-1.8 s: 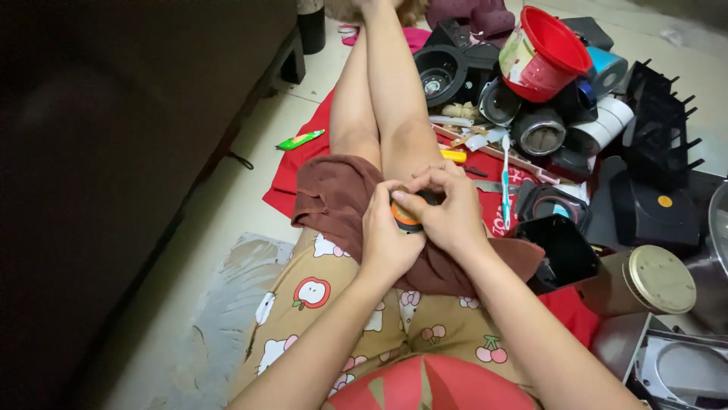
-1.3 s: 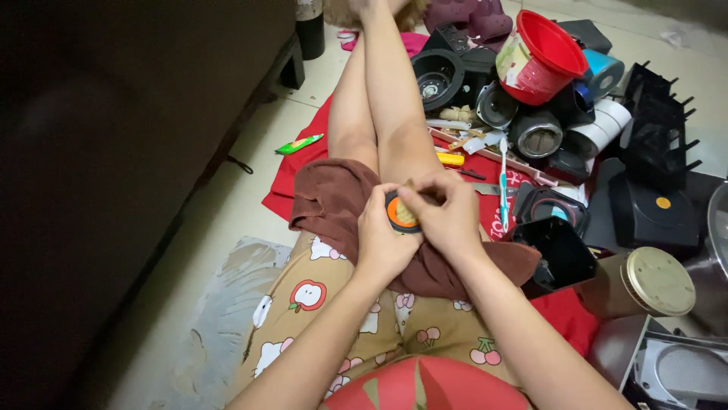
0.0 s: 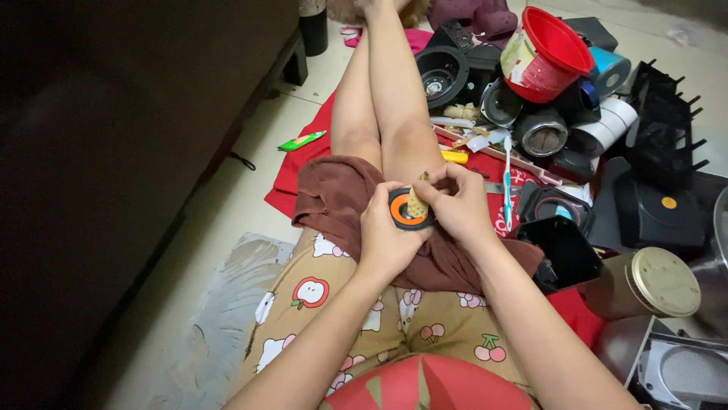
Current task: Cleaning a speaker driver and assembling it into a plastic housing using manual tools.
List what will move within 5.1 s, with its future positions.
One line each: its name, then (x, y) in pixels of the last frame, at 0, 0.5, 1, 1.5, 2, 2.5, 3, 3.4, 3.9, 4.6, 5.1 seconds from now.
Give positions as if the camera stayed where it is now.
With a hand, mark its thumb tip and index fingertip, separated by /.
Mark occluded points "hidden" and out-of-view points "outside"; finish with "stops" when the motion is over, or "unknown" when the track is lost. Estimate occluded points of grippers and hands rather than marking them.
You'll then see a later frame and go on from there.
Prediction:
small speaker driver with orange cone: (409, 208) (407, 208) (396, 202) (399, 203) (406, 207) (394, 200) (394, 202) (398, 203) (401, 205) (397, 202) (412, 213)
small yellow dotted cloth: (417, 204) (430, 214) (418, 199) (423, 202) (422, 199) (425, 202) (430, 209) stops
left hand: (426, 230)/(404, 188) (433, 227)/(407, 183) (430, 215)/(394, 177) (431, 220)/(395, 180) (438, 228)/(405, 183) (423, 223)/(390, 180) (423, 222)/(393, 177) (414, 230)/(400, 178) (413, 234)/(404, 181) (405, 229)/(401, 174) (409, 236)/(422, 183)
right hand: (416, 187)/(425, 186) (417, 191)/(420, 192) (418, 178)/(425, 180) (417, 179)/(426, 180) (421, 173)/(427, 177) (418, 180)/(426, 181) (417, 186)/(420, 187) (422, 189)/(427, 192) stops

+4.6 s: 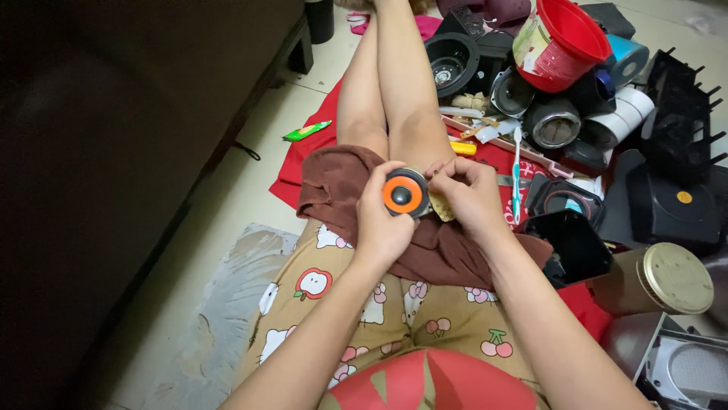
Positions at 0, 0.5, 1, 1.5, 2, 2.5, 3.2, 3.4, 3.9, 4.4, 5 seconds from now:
small speaker driver with orange cone: (403, 194) (418, 204) (411, 200) (411, 201) (419, 205) (414, 200) (417, 202) (415, 198) (416, 201) (409, 203) (405, 207)
small yellow dotted cloth: (440, 204) (442, 204) (440, 204) (440, 205) (438, 197) (437, 192) (437, 161) (452, 175) (443, 181) (430, 191) (427, 195)
left hand: (411, 221)/(407, 165) (415, 229)/(429, 174) (415, 224)/(416, 172) (408, 226)/(419, 172) (415, 232)/(427, 177) (419, 228)/(417, 172) (420, 228)/(419, 173) (431, 226)/(407, 165) (438, 223)/(416, 172) (433, 220)/(421, 177) (431, 219)/(421, 176)
right hand: (429, 183)/(431, 187) (431, 179)/(430, 186) (431, 183)/(433, 188) (429, 183)/(431, 188) (435, 175)/(435, 177) (427, 163)/(437, 171) (425, 160)/(437, 166) (457, 146)/(461, 151) (431, 162)/(437, 164) (413, 176)/(422, 184) (407, 178)/(418, 186)

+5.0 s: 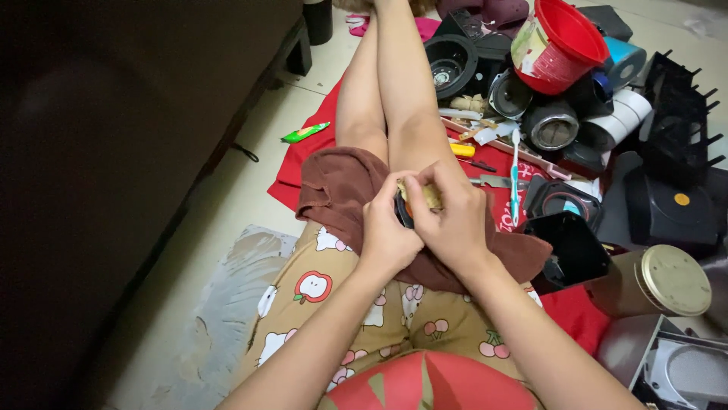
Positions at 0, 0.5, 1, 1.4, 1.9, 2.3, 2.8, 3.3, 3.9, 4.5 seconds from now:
small yellow dotted cloth: (428, 196) (442, 187) (430, 194) (434, 191) (429, 192) (429, 194) (435, 190) (431, 193) (437, 191) (442, 191)
right hand: (408, 179)/(418, 187) (425, 169)/(435, 178) (410, 177)/(421, 188) (418, 174)/(429, 183) (413, 175)/(422, 185) (410, 177)/(421, 189) (422, 173)/(432, 184) (411, 177)/(424, 186) (421, 174)/(432, 184) (428, 175)/(438, 185)

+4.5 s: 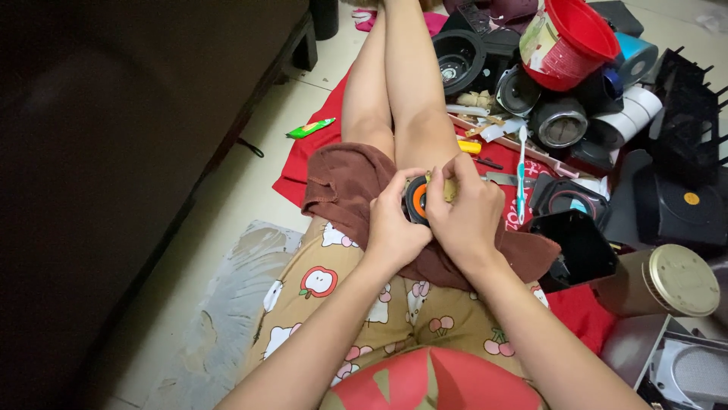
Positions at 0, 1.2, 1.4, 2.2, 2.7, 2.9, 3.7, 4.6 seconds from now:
small speaker driver with orange cone: (419, 200) (422, 199) (424, 199) (423, 186) (402, 204) (413, 208) (406, 219) (403, 202)
small yellow dotted cloth: (449, 188) (455, 185) (458, 182) (485, 176) (461, 212) (456, 211) (436, 210) (414, 238)
left hand: (425, 224)/(428, 171) (434, 223)/(427, 174) (436, 225)/(426, 173) (451, 208)/(401, 166) (363, 152)/(402, 183) (380, 155)/(425, 194) (389, 165)/(414, 193) (395, 165)/(429, 191)
right hand: (436, 172)/(445, 182) (443, 167)/(451, 179) (446, 164)/(455, 174) (470, 154)/(475, 152) (432, 176)/(432, 184) (378, 233)/(382, 244) (412, 181)/(424, 197) (386, 210)/(397, 225)

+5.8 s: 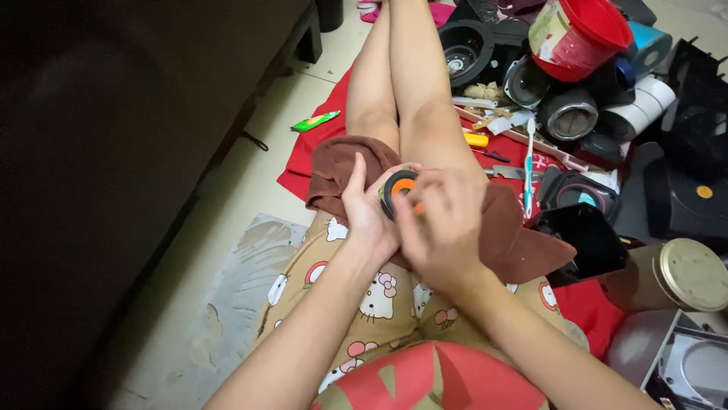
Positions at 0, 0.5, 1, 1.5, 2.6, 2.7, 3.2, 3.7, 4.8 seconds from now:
small speaker driver with orange cone: (403, 192) (404, 189) (399, 192) (397, 191) (391, 207) (391, 207) (399, 192) stops
left hand: (354, 153)/(416, 163) (358, 148)/(420, 163) (368, 149)/(418, 166) (378, 156)/(420, 169) (384, 157)/(422, 171) (384, 154)/(425, 170) (384, 154)/(426, 170) (384, 156)/(424, 172) (378, 156)/(421, 171)
right hand: (399, 194)/(414, 211) (372, 217)/(386, 231) (383, 194)/(400, 212) (379, 202)/(394, 218) (392, 191)/(403, 207) (389, 193)/(401, 209) (376, 202)/(390, 217) (385, 197)/(397, 214) (374, 206)/(388, 222)

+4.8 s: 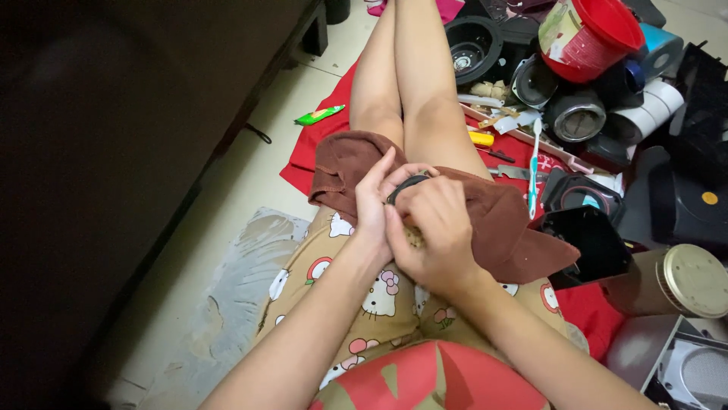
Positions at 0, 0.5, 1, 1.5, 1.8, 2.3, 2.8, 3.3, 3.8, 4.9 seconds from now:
small speaker driver with orange cone: (405, 189) (399, 187) (400, 188) (400, 186) (400, 187) (400, 189) (401, 199) (405, 200) (402, 201) (407, 206)
small yellow dotted cloth: (414, 236) (421, 227) (426, 221) (420, 233) (422, 226) (433, 226) (417, 219) (402, 213) hidden (404, 207)
left hand: (387, 151)/(429, 168) (361, 143)/(411, 152) (359, 148)/(407, 155) (355, 149)/(406, 154) (355, 150)/(408, 154) (355, 151)/(405, 155) (358, 151)/(412, 158) (361, 150)/(417, 163) (352, 149)/(413, 161) (358, 152)/(418, 164)
right hand: (384, 202)/(397, 218) (391, 194)/(403, 212) (400, 191)/(409, 207) (392, 200)/(401, 216) (394, 194)/(405, 211) (408, 189)/(418, 211) (401, 194)/(410, 197) (402, 205)/(411, 215) (405, 209)/(410, 222) (412, 200)/(419, 217)

